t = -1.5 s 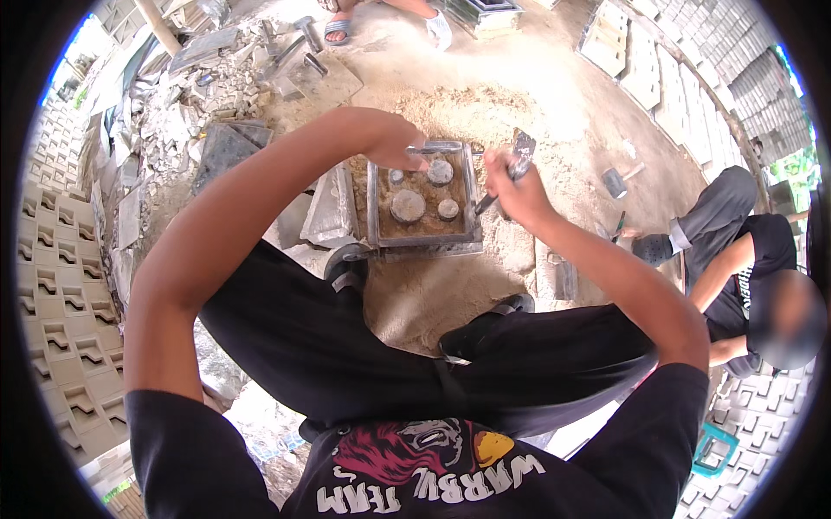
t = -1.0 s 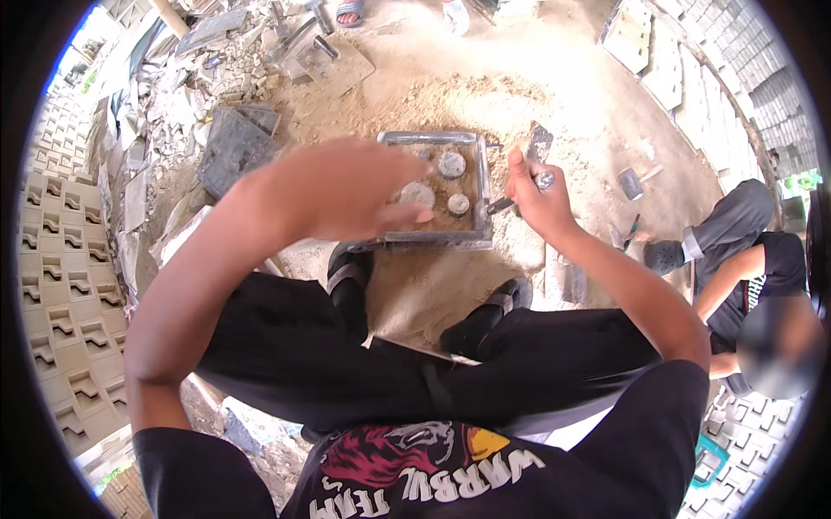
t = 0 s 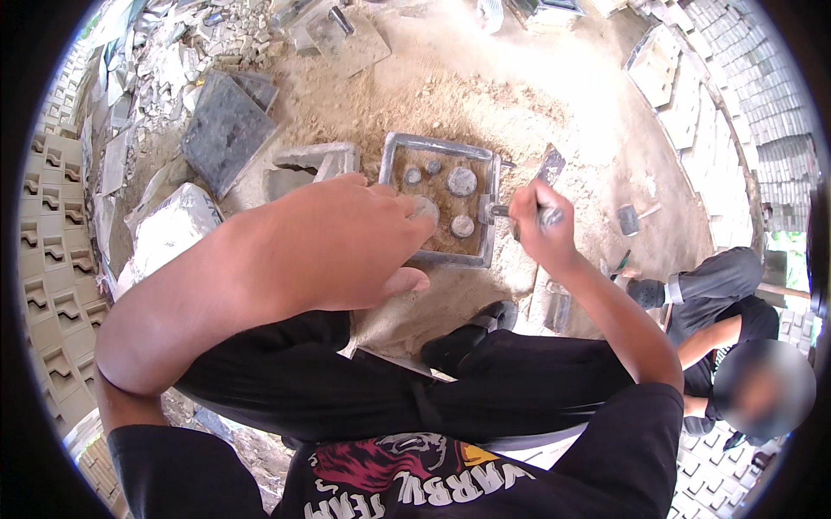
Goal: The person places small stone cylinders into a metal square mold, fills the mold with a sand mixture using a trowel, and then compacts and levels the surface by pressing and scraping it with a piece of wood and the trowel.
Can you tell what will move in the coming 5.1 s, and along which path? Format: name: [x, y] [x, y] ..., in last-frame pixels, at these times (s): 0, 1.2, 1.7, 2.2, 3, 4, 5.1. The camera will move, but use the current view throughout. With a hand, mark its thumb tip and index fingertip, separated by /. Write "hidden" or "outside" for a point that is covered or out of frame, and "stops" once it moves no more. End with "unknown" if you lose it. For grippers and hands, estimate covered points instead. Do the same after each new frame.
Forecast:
T-shaped metal tamper: [513, 213] [534, 157] [538, 200] [535, 254] [538, 255] [516, 190] [519, 130]
left hand: [416, 280]/[415, 222] [421, 244]/[414, 198] [434, 231]/[424, 185] [446, 236]/[441, 186] [452, 234]/[446, 186] [475, 214]/[464, 156] [446, 218]/[440, 165]
right hand: [536, 189]/[531, 209] [552, 97]/[547, 136] [569, 144]/[560, 176] [570, 208]/[554, 246] [572, 205]/[550, 238] [540, 125]/[525, 166] [532, 60]/[519, 87]

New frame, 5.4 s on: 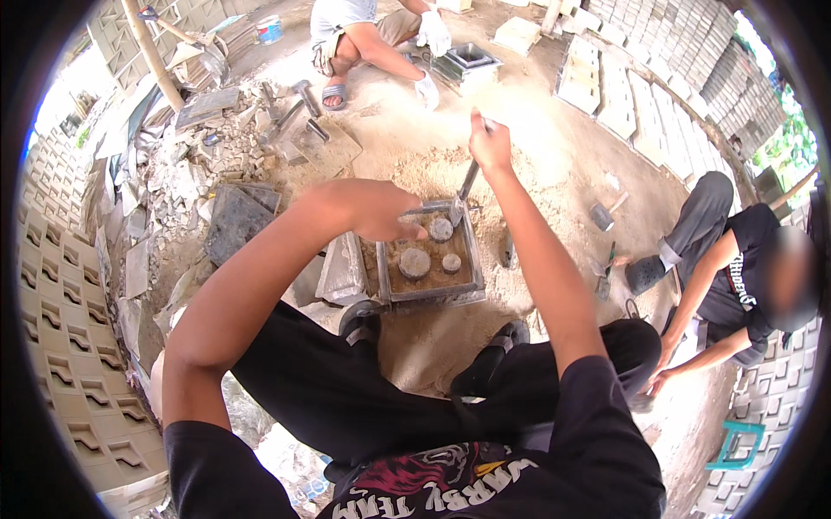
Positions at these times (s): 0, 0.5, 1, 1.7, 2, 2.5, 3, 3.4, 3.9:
T-shaped metal tamper: [474, 167] [483, 178] [491, 197] [501, 243] [503, 245] [487, 240] [463, 214] [463, 235] [443, 243]
left hand: [421, 234]/[411, 210] [424, 238]/[411, 214] [435, 232]/[421, 211] [424, 234]/[418, 228] [436, 246]/[430, 224] [502, 253]/[486, 250] [486, 214]/[474, 238] [485, 228]/[475, 254] [463, 232]/[453, 260]
right hand: [469, 114]/[468, 137] [482, 126]/[480, 155] [485, 147]/[484, 179] [494, 199]/[506, 233] [491, 209]/[506, 239] [492, 191]/[504, 207] [532, 215]/[550, 223] [525, 211]/[537, 214] [513, 216]/[522, 215]

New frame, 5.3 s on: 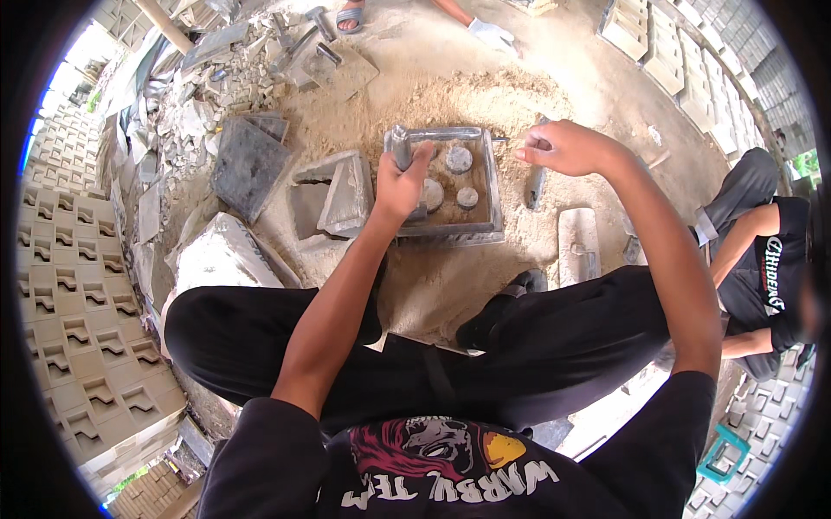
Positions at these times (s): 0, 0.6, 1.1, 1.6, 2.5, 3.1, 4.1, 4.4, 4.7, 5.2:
T-shaped metal tamper: [400, 149] [414, 164] [410, 156] [421, 166] [460, 173] [460, 172] [469, 167] [467, 167] [474, 161] [469, 170]
left hand: [426, 148]/[417, 178] [435, 159]/[423, 192] [435, 146]/[431, 177] [446, 156]/[435, 187] [487, 166]/[475, 195] [485, 165]/[470, 196] [491, 162]/[476, 193] [485, 169]/[473, 192] [492, 163]/[477, 182] [399, 175]/[395, 154]
right hand: [518, 155]/[538, 154] [512, 162]/[532, 161] [513, 164]/[532, 160] [517, 163]/[536, 162] [526, 171]/[544, 167] [541, 167]/[560, 171] [545, 165]/[568, 170] [549, 134]/[566, 142] [523, 111]/[526, 120] [465, 100]/[471, 139]

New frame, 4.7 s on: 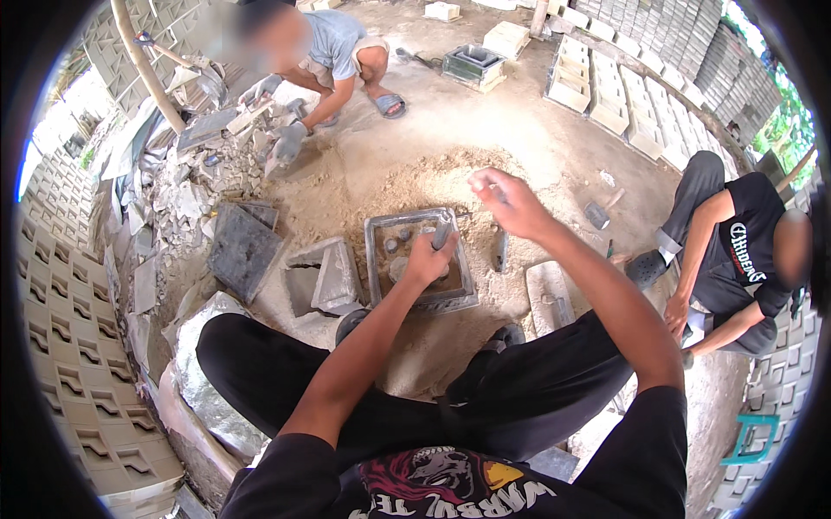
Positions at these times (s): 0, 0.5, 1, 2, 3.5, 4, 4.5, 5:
T-shaped metal tamper: [440, 237] [436, 245] [444, 249] [444, 253] [437, 251] [420, 251] [402, 256] [416, 258]
left hand: [455, 237]/[445, 256] [378, 256]/[374, 239] [381, 229]/[370, 216] [385, 239]/[374, 229] [377, 238]/[366, 229] [361, 234]/[368, 232] [365, 232]/[366, 224] [369, 238]/[363, 227]
right hand: [469, 190]/[475, 196] [426, 187]/[434, 220] [437, 198]/[443, 226] [432, 217]/[431, 238] [417, 209]/[428, 231] [400, 223]/[401, 235] [378, 232]/[387, 251] [393, 232]/[395, 244]

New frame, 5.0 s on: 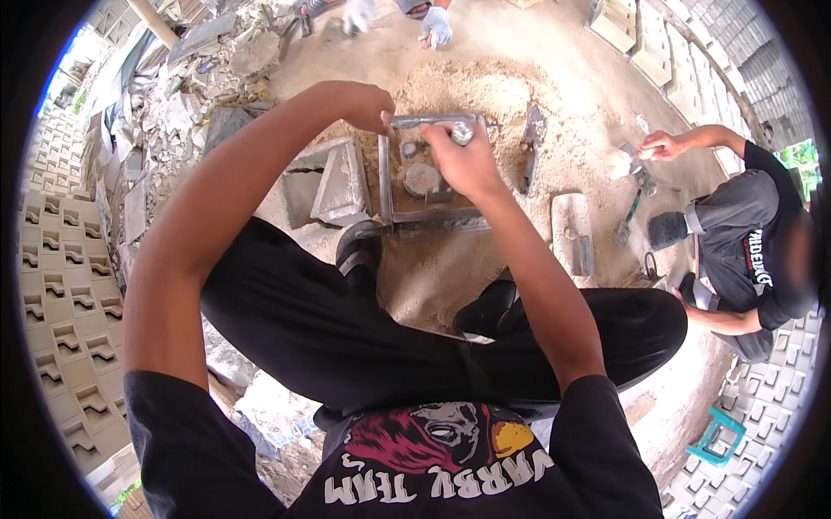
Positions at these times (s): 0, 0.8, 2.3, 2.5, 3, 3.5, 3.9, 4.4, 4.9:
T-shaped metal tamper: [449, 166] [502, 174] [399, 153] [400, 156] [419, 175] [437, 174] [468, 176] [477, 165] [462, 134]
left hand: [389, 137]/[382, 125] [407, 128]/[392, 118] [335, 92]/[321, 93] [347, 94]/[333, 95] [357, 89]/[341, 91] [362, 88]/[344, 91] [368, 90]/[352, 91] [380, 91]/[366, 89] [358, 98]/[347, 96]
right hand: [424, 131]/[424, 146] [491, 129]/[495, 144] [368, 136]/[385, 166] [365, 141]/[383, 171] [381, 142]/[395, 170] [414, 121]/[419, 146] [449, 117]/[455, 142] [486, 95]/[477, 128] [459, 83]/[465, 87]

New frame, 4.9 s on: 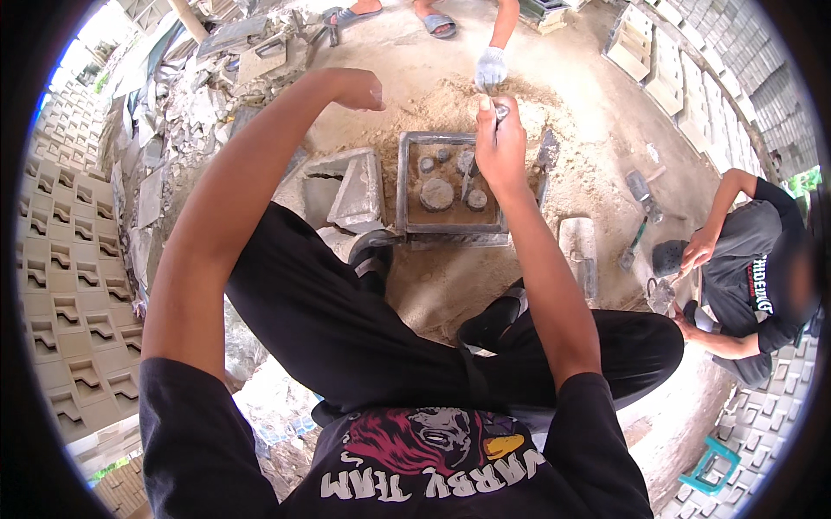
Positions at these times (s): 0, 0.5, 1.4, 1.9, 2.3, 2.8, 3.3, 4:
T-shaped metal tamper: [478, 152] [476, 157] [508, 187] [486, 189] [460, 188] [431, 171] [420, 159] [414, 111]
left hand: [382, 111]/[371, 108] [378, 112]/[367, 111] [404, 108]/[392, 105] [407, 111]/[397, 106] [396, 116]/[387, 110] [386, 113]/[378, 108] [363, 111]/[356, 103] [367, 75]/[356, 57]
right hand: [478, 103]/[483, 108] [474, 104]/[476, 111] [504, 132]/[517, 174] [477, 136]/[487, 177] [452, 140]/[455, 176] [415, 132]/[428, 135] [413, 115]/[425, 117] [406, 62]/[418, 64]

